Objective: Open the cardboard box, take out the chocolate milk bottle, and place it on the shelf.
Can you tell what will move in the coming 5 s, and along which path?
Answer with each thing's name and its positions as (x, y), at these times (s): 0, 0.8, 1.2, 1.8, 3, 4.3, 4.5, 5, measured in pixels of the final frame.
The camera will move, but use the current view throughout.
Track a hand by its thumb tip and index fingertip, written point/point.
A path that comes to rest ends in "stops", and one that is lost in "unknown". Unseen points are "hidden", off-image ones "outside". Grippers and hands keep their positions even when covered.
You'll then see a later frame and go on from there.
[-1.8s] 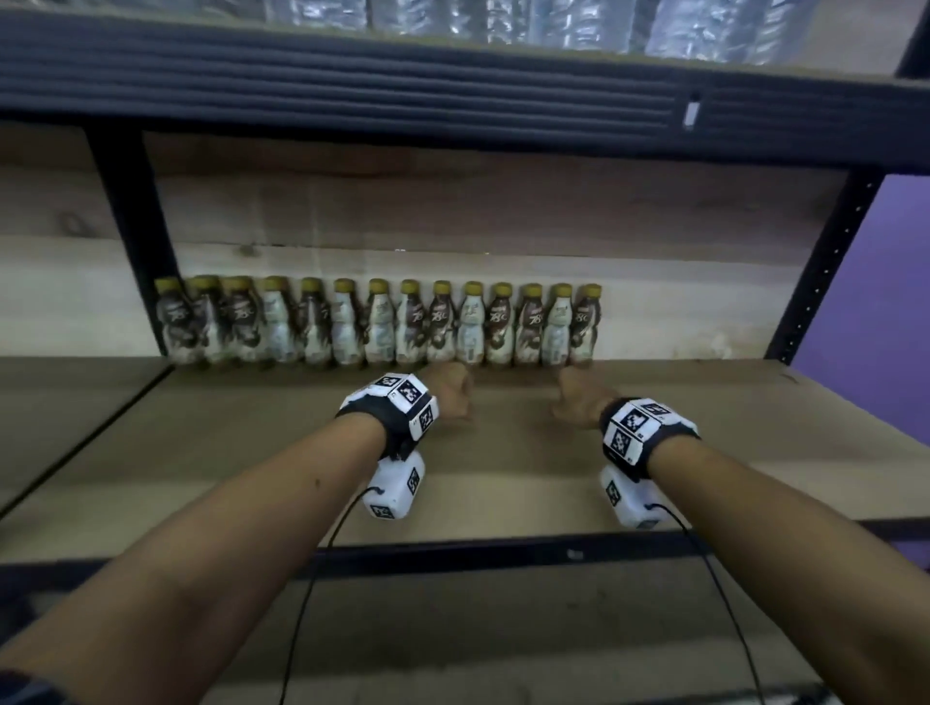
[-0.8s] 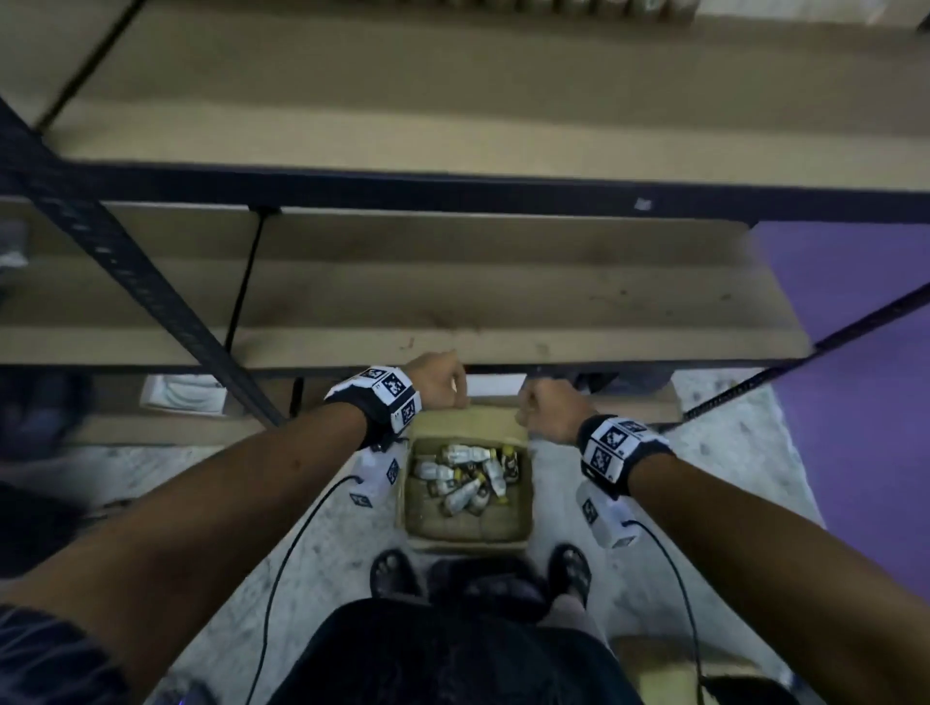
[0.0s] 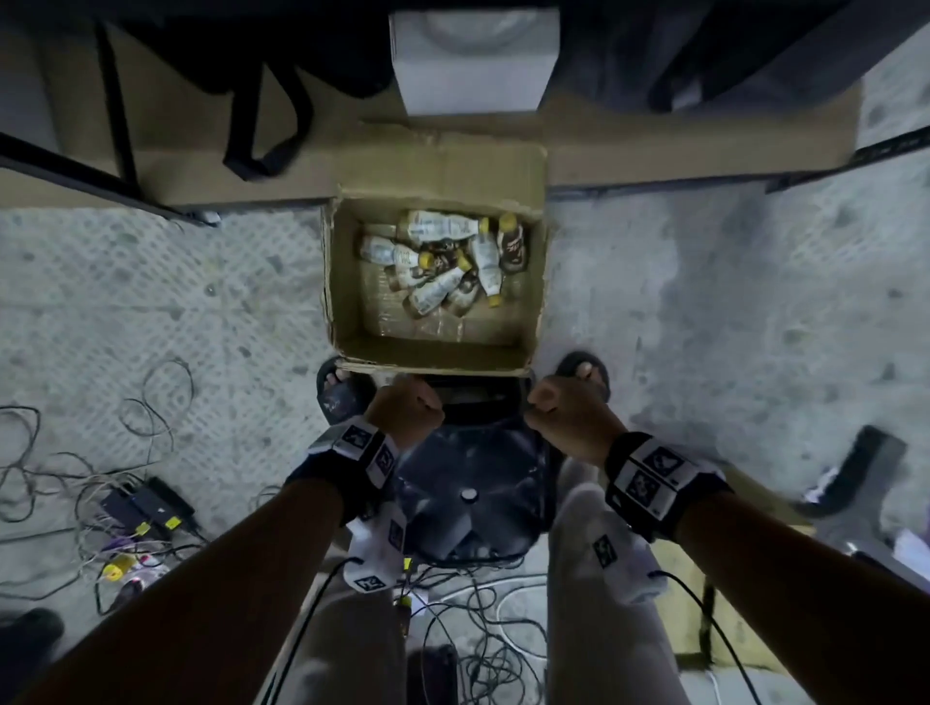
yellow-capped chocolate milk bottle: (391, 253) (395, 253) (393, 253) (414, 342) hidden hidden hidden hidden
yellow-capped chocolate milk bottle: (511, 244) (506, 231) (507, 244) (503, 324) hidden hidden hidden hidden
left hand: (437, 415)/(440, 422) (397, 244)/(404, 264) (401, 243)/(403, 253) (428, 351)/(422, 358) unknown
right hand: (529, 416)/(537, 419) (488, 238)/(519, 227) (494, 244)/(509, 235) (492, 334)/(501, 326) unknown

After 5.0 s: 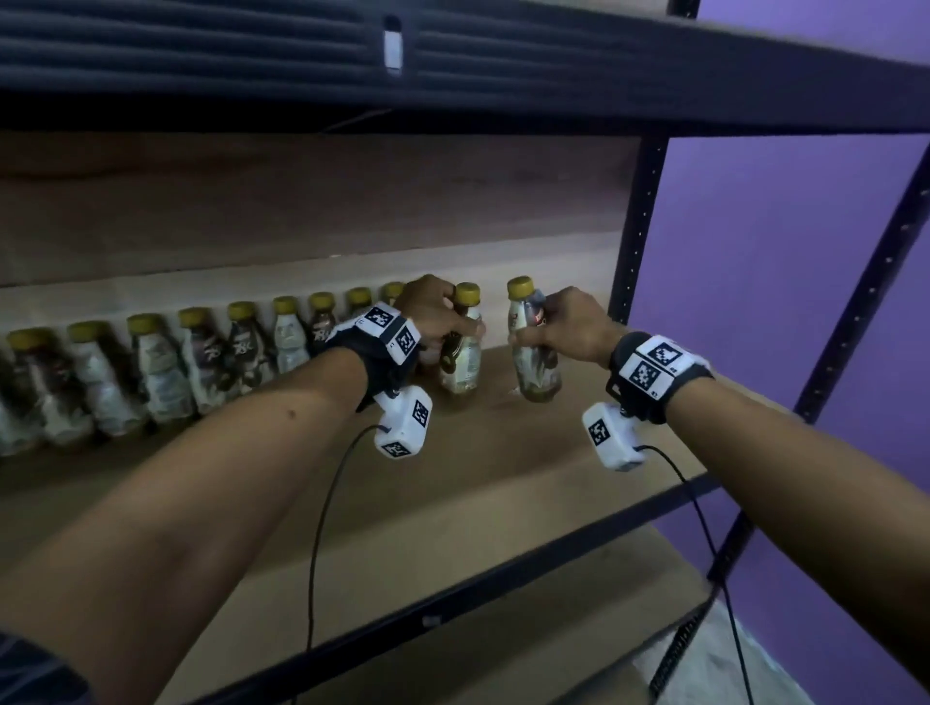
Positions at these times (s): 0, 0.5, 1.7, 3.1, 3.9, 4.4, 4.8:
yellow-capped chocolate milk bottle: (462, 340) (476, 306) (462, 316) (450, 324) stops
yellow-capped chocolate milk bottle: (532, 340) (527, 308) (486, 312) (480, 318) stops
left hand: (487, 329)/(470, 315) (491, 303)/(472, 295) (471, 305)/(455, 302) outside outside outside outside
right hand: (511, 337)/(530, 333) (512, 310)/(527, 311) (478, 312)/(487, 309) (199, 666)/(223, 625) outside outside outside

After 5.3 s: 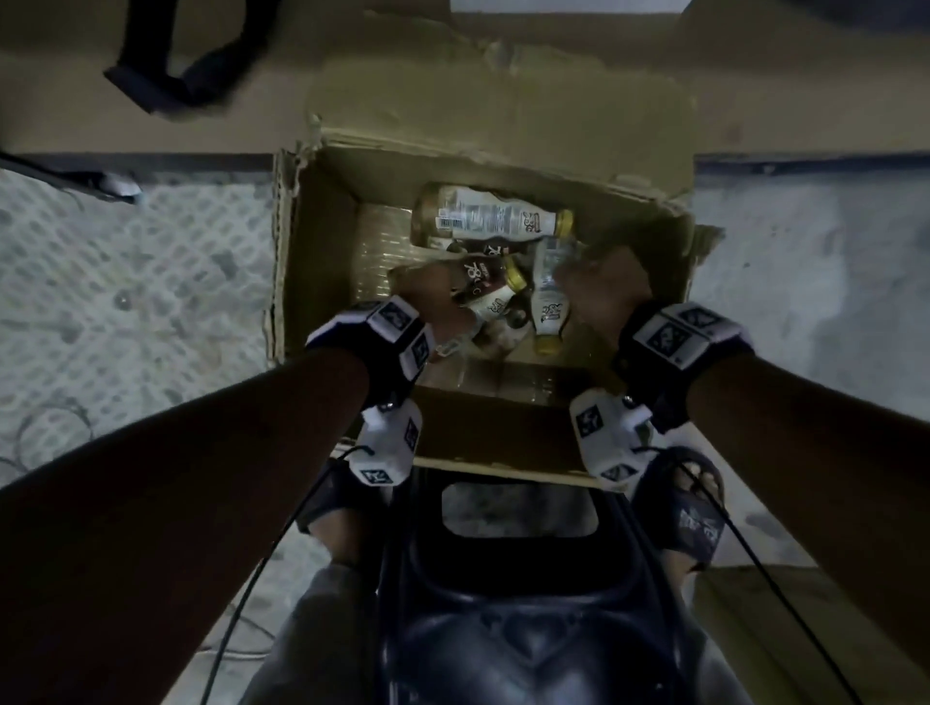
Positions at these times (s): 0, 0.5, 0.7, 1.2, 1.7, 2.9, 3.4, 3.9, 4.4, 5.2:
yellow-capped chocolate milk bottle: (482, 307) (493, 308) (462, 345) (417, 454) hidden hidden hidden hidden hidden hidden
yellow-capped chocolate milk bottle: (551, 292) (555, 298) (557, 339) (636, 523) hidden hidden hidden hidden hidden hidden
left hand: (471, 316)/(466, 285) (481, 307)/(474, 286) (463, 356)/(453, 325) (441, 490)/(391, 405) unknown
right hand: (554, 265)/(563, 280) (526, 306)/(548, 303) (529, 340)/(558, 341) (608, 553)/(634, 491) unknown

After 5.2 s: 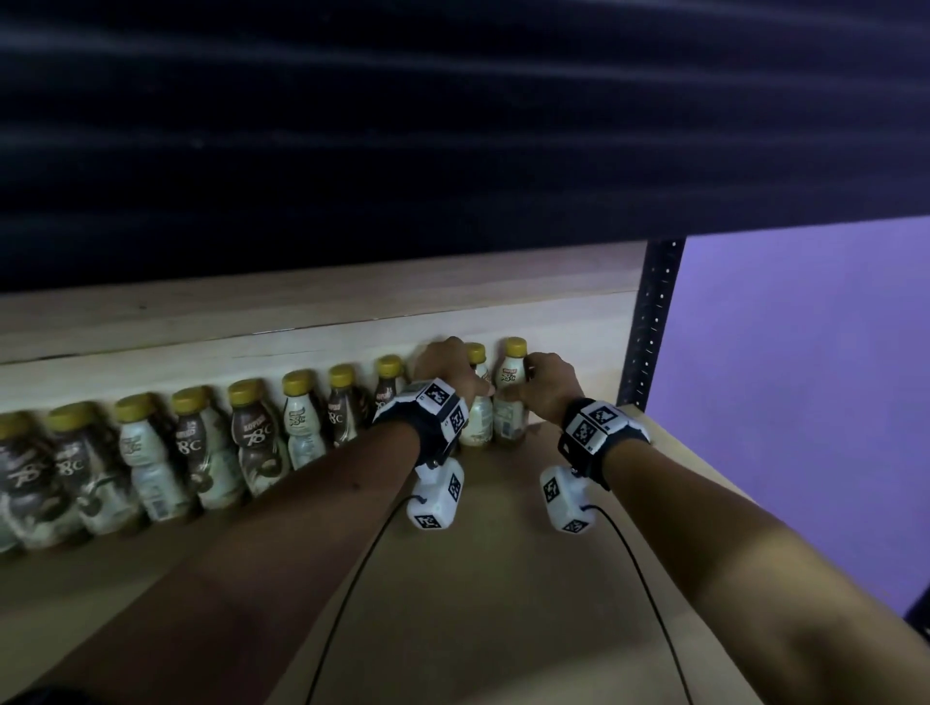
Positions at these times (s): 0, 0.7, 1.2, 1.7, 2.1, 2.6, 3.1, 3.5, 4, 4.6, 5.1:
left hand: (496, 388)/(469, 377) (451, 403)/(440, 398) (216, 577)/(225, 532) outside unknown
right hand: (503, 393)/(510, 378) (506, 413)/(516, 396) (316, 544)/(344, 510) outside outside outside outside outside outside outside outside

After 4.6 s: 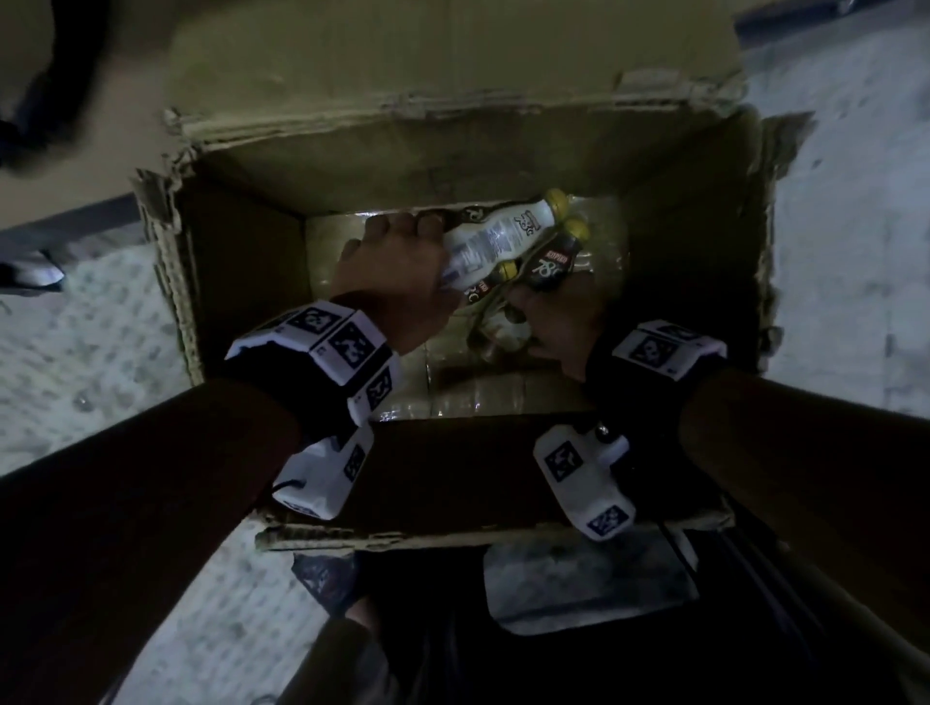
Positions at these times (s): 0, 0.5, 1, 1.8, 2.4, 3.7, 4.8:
yellow-capped chocolate milk bottle: (494, 240) (428, 444) hidden hidden hidden hidden hidden
yellow-capped chocolate milk bottle: (533, 286) (606, 428) hidden hidden hidden hidden hidden
left hand: (466, 293)/(437, 224) (437, 510)/(371, 519) unknown
right hand: (499, 283)/(520, 284) (578, 420)/(577, 414) unknown

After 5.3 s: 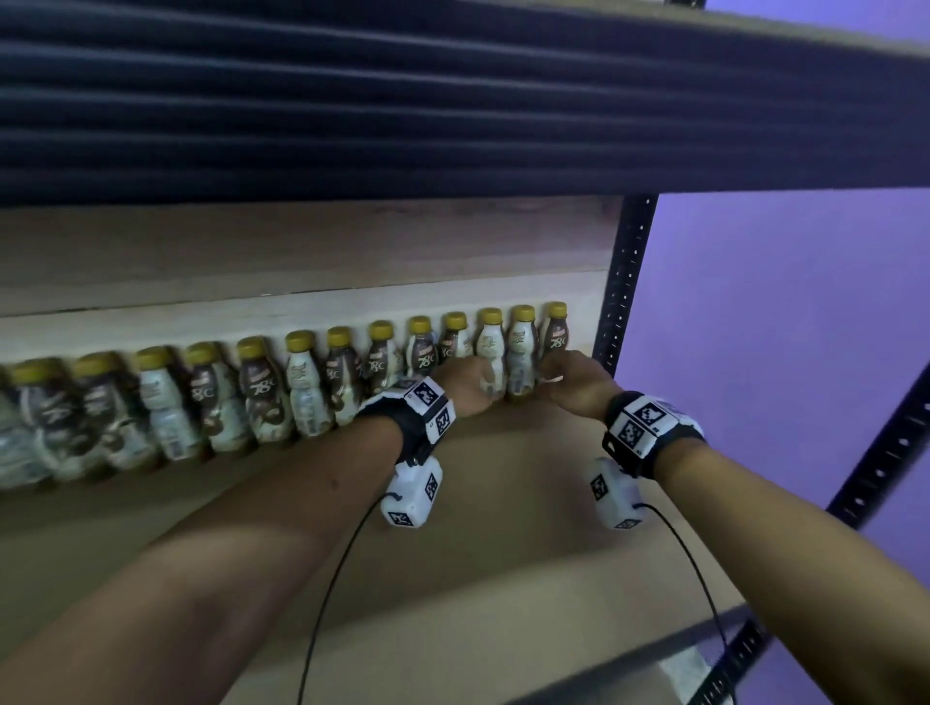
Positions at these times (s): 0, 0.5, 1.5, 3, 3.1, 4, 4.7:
left hand: (487, 398)/(489, 378) (276, 514)/(294, 498) outside unknown
right hand: (537, 389)/(539, 376) (344, 501)/(356, 484) outside outside outside outside outside

